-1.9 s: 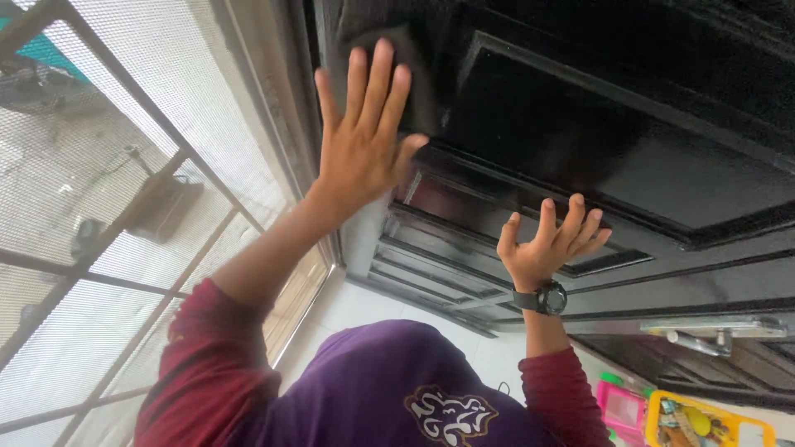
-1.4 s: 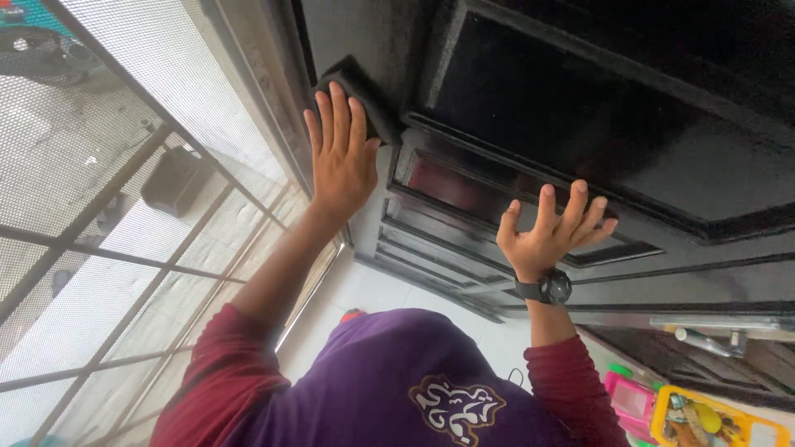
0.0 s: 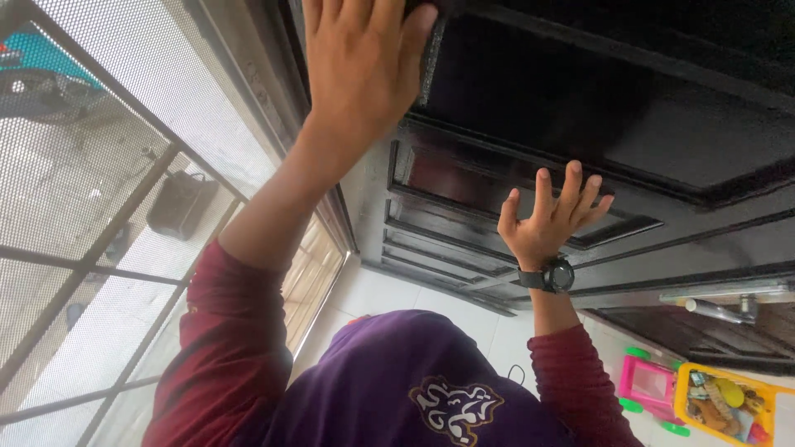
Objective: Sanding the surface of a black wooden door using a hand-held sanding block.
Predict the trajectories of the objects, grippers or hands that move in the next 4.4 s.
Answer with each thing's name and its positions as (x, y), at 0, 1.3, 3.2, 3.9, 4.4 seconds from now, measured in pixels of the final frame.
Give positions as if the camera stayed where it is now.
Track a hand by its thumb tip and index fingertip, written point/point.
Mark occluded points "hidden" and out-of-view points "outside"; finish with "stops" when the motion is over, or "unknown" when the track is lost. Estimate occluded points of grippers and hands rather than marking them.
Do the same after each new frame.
dark sanding block: hidden hidden hidden (358, 117) (394, 146)
left hand: (423, 19)/outside outside unknown
right hand: (518, 187)/(544, 168) (535, 191)/(556, 169) (516, 195)/(544, 173) (508, 195)/(534, 174) (504, 191)/(529, 174)

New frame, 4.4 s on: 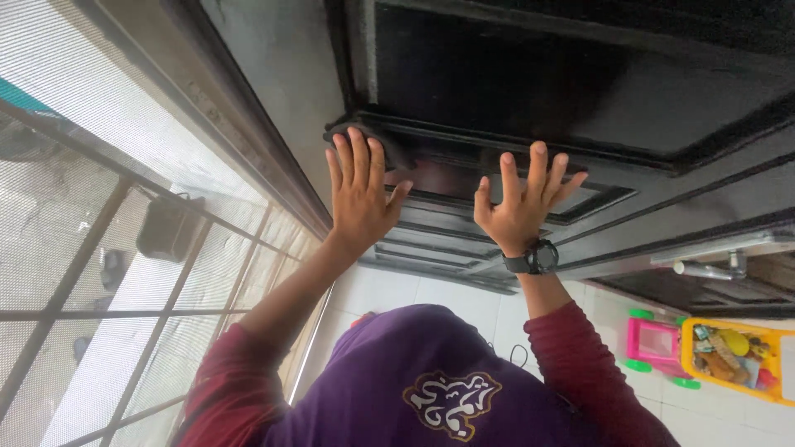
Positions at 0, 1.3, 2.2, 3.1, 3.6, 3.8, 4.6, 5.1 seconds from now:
dark sanding block: (369, 143) (503, 148) (412, 141) (362, 150) (361, 168) (353, 167) (295, 107) (310, 31)
left hand: (409, 182)/(373, 139) (517, 195)/(515, 149) (435, 174)/(417, 139) (389, 183)/(361, 137) (377, 195)/(365, 150) (368, 192)/(344, 146) (326, 150)/(265, 102) (339, 67)/(248, 5)
right hand: (486, 175)/(507, 154) (588, 173)/(604, 153) (574, 179)/(614, 157) (564, 202)/(656, 190) (567, 204)/(656, 193) (567, 206)/(657, 197) (559, 209)/(646, 205) (562, 208)/(647, 201)

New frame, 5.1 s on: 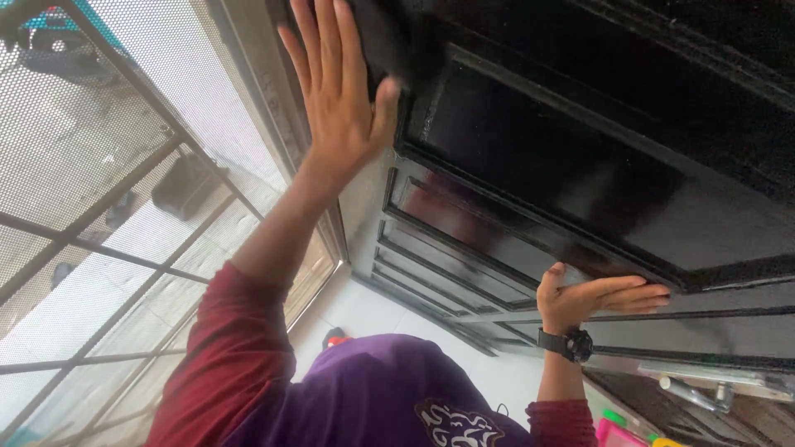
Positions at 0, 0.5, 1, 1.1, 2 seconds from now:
dark sanding block: (376, 40) (456, 32) (570, 53) (612, 77) hidden
left hand: (391, 76)/(333, 5) (458, 64)/outside (583, 125)/(552, 16) (615, 146)/(596, 33) outside
right hand: (561, 266)/(643, 281) (565, 261)/(643, 274) (639, 274)/(685, 273) (649, 275)/(695, 273) (785, 235)/outside

